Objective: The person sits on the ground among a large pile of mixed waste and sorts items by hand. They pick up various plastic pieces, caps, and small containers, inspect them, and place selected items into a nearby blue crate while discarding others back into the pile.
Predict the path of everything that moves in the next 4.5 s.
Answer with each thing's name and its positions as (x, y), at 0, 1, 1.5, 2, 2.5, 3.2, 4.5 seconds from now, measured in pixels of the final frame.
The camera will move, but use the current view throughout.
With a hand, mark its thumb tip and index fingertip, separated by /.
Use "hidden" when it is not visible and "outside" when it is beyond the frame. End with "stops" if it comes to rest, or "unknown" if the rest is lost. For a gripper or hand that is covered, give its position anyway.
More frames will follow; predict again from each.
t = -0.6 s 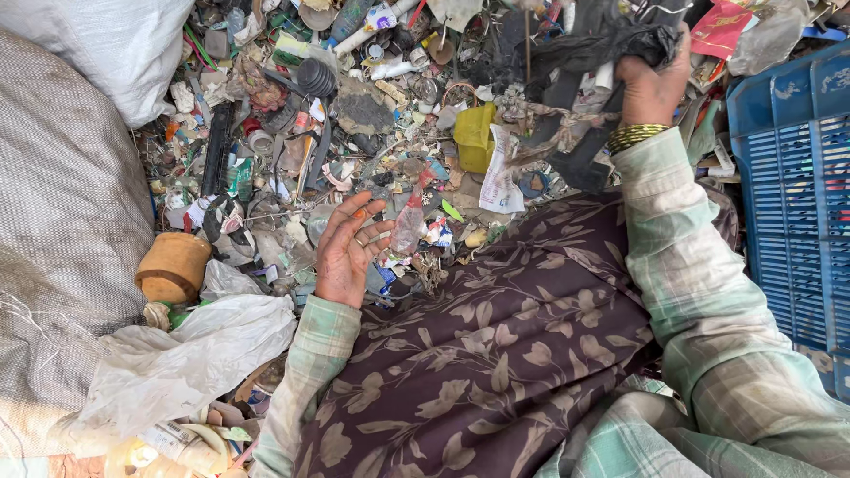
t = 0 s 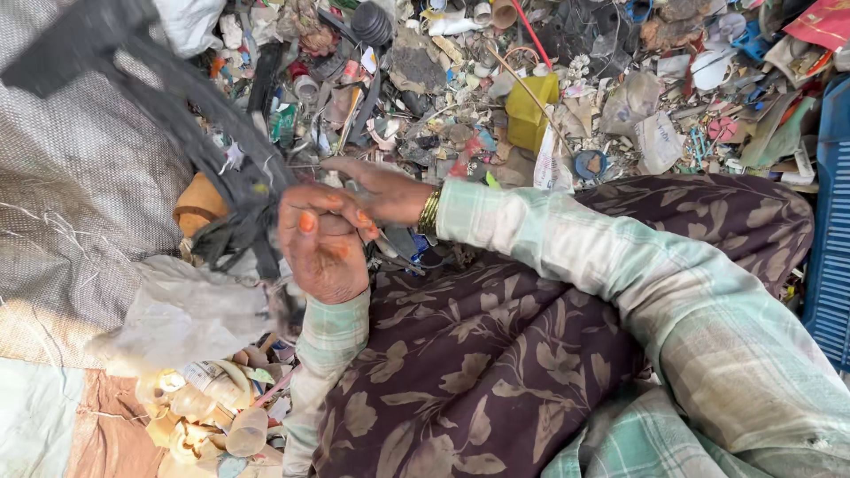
large black plastic frame: (186, 113) (231, 113) stops
yellow plastic tub: (531, 110) (462, 183) (368, 141) stops
black scrap bunch with yellow ring: hidden hidden (481, 97) (223, 208) (208, 229) stops
thin red plastic stick: (531, 33) (531, 33) (531, 33) (531, 33) (441, 25) (408, 136) (422, 123)
small white plastic cap: hidden hidden (474, 11) (474, 11) (460, 56) (437, 129) (385, 176)
long brown twig: (529, 96) (424, 159) (368, 179) (320, 195) (279, 210) stops
left hand: (305, 218)/(331, 202) (322, 178)/(336, 171) (344, 160)/(359, 158) (390, 179)/(405, 164) (400, 151)/(414, 149) (413, 150)/(442, 161) (386, 145)/(399, 172)
right hand: (343, 199)/(330, 139) (347, 212)/(334, 165) (498, 62)/(522, 51) (265, 203)/(241, 167) (478, 40)/(465, 19) (448, 143)/(439, 125) (503, 43)/(508, 28)

